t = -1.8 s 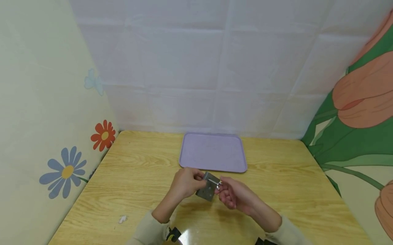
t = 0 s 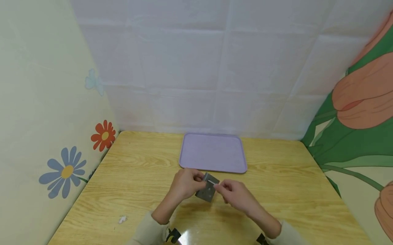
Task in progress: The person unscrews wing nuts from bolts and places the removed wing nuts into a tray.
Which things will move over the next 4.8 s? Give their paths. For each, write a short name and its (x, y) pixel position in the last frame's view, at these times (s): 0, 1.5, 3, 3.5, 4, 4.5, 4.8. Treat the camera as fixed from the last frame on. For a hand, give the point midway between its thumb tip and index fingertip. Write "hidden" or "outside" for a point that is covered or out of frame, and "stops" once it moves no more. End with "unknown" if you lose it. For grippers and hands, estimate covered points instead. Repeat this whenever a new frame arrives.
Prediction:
gray metal bracket with bolt: (207, 187) (207, 187) (206, 187) (205, 189) (205, 190) (207, 193) (209, 195)
metal wing nut: (219, 186) (219, 187) (222, 187) (226, 184) (225, 176) (225, 171) (224, 168)
left hand: (206, 184) (207, 183) (205, 183) (204, 185) (204, 188) (205, 191) (206, 192)
right hand: (218, 192) (219, 188) (222, 192) (225, 189) (225, 181) (222, 174) (220, 170)

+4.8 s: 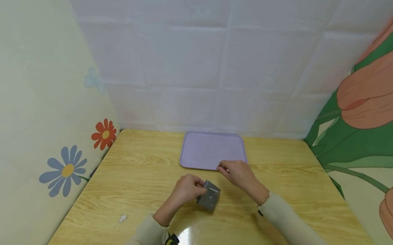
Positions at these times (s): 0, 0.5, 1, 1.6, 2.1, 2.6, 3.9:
gray metal bracket with bolt: (209, 195) (210, 197) (210, 199) (211, 201) stops
metal wing nut: (224, 168) (220, 162) (218, 160) (215, 158) stops
left hand: (206, 192) (208, 194) (208, 196) (209, 197) (210, 199) stops
right hand: (220, 170) (216, 165) (215, 163) (214, 161) stops

